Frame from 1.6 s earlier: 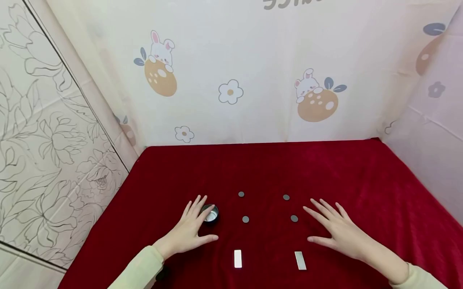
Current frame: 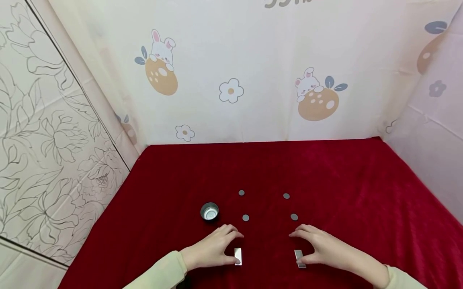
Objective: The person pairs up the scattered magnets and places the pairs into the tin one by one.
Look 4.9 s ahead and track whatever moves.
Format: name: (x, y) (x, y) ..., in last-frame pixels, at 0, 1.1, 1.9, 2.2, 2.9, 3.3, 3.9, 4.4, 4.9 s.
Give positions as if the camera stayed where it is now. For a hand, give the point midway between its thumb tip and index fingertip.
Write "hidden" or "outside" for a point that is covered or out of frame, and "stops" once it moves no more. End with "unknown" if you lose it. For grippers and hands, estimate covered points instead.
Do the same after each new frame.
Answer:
rectangular silver magnet: (238, 257) (238, 256) (250, 254) (253, 254) (260, 255) (259, 256) (256, 259) (250, 237) (235, 221)
rectangular silver magnet: (300, 258) (300, 258) (285, 253) (281, 252) (266, 255) (266, 256) (263, 256) (256, 235) (242, 220)
left hand: (249, 251) (247, 260) (259, 258) (261, 257) (266, 260) (267, 260) (255, 250) (233, 223) (220, 214)
right hand: (301, 252) (308, 261) (295, 256) (289, 255) (277, 259) (272, 259) (268, 255) (262, 233) (249, 217)

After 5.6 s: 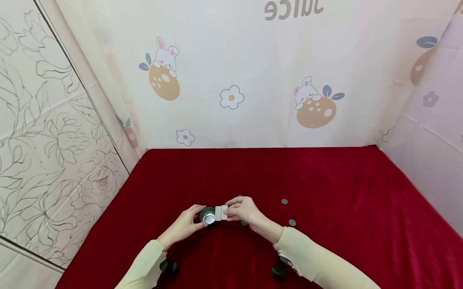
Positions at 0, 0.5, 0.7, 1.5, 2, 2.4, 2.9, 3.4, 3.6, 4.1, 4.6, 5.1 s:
rectangular silver magnet: (224, 213) (218, 212) (216, 211) stops
left hand: (214, 216) (214, 217) (214, 217) (215, 217) (215, 217) (215, 214) (231, 210) (241, 216) (245, 219) (251, 220) (253, 224) (253, 226)
right hand: (232, 210) (224, 210) (223, 208) (219, 210) (219, 212) (223, 211) (246, 211) (267, 214) (276, 215) (290, 218) (295, 221) (297, 225)

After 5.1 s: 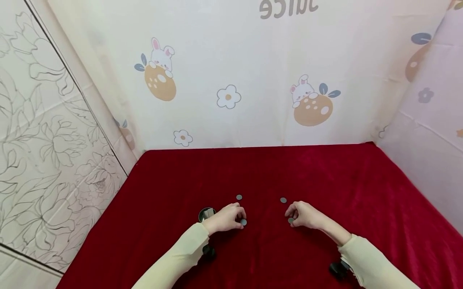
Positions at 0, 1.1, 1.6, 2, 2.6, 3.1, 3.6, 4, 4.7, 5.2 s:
round gray magnet: (244, 222) (247, 221) (250, 221) (252, 221) (255, 221) stops
round gray magnet: (291, 220) (280, 220) (274, 220) (270, 220) (264, 221) stops
left hand: (252, 225) (255, 224) (258, 224) (260, 224) (263, 224) (264, 224) (265, 223) (260, 219) (242, 213) (228, 212)
right hand: (296, 223) (287, 223) (281, 223) (276, 223) (270, 223) (268, 223) (268, 223) (268, 221) (263, 224) (262, 226)

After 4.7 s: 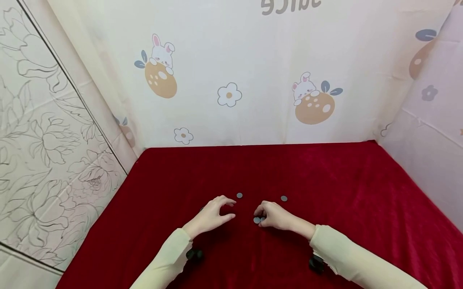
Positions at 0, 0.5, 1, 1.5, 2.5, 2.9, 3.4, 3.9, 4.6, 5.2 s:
round gray magnet: (257, 220) (257, 221) (257, 222) (252, 222) (228, 216) (220, 214) (213, 213) (209, 215) (208, 219) hidden
left hand: (242, 210) (229, 209) (221, 211) (214, 213) (211, 216) (211, 216) (210, 216) (210, 216) (210, 216) (214, 208)
right hand: (264, 222) (262, 223) (264, 224) (260, 223) (235, 217) (227, 216) (219, 215) (215, 216) (215, 215) (232, 211)

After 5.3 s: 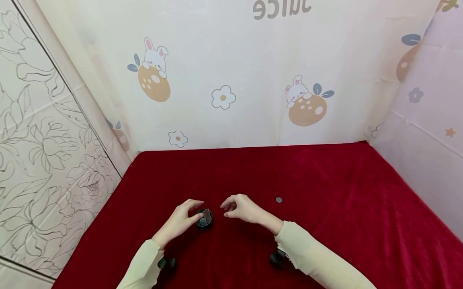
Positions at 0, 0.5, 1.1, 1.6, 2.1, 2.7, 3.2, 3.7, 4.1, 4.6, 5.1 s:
round gray magnet: (235, 198) (235, 198) (235, 198) (235, 198) (235, 198) (235, 198) (235, 197) (236, 197) (239, 198) (242, 200) (246, 200)
round gray magnet: (279, 200) (279, 200) (279, 200) (279, 200) (279, 200) (279, 200) (279, 199) (277, 199) (275, 199) (270, 200) (264, 200)
left hand: (209, 209) (224, 202) (237, 199) (243, 198) (246, 198) (245, 200) (245, 199) (245, 200) (248, 201) (251, 202) (256, 203)
right hand: (229, 212) (246, 206) (265, 202) (278, 199) (283, 199) (284, 200) (285, 201) (285, 201) (283, 201) (277, 202) (272, 202)

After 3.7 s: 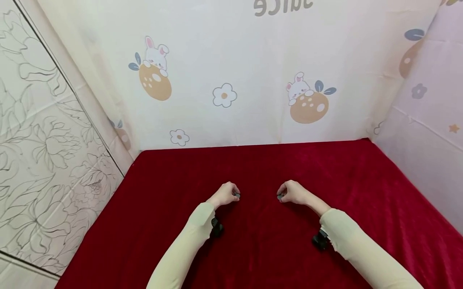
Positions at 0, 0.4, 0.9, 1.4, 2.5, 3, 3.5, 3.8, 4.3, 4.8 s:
round gray magnet: (237, 195) (240, 197) (244, 198) (248, 198) (254, 201) stops
round gray magnet: (279, 197) (277, 197) (271, 198) (266, 198) (260, 201) stops
left hand: (246, 198) (250, 199) (253, 200) (257, 202) (263, 204) (264, 204) (259, 202) (253, 200) (242, 203) (231, 205)
right hand: (287, 198) (284, 199) (279, 200) (274, 200) (267, 202) (267, 203) (264, 202) (262, 202) stops

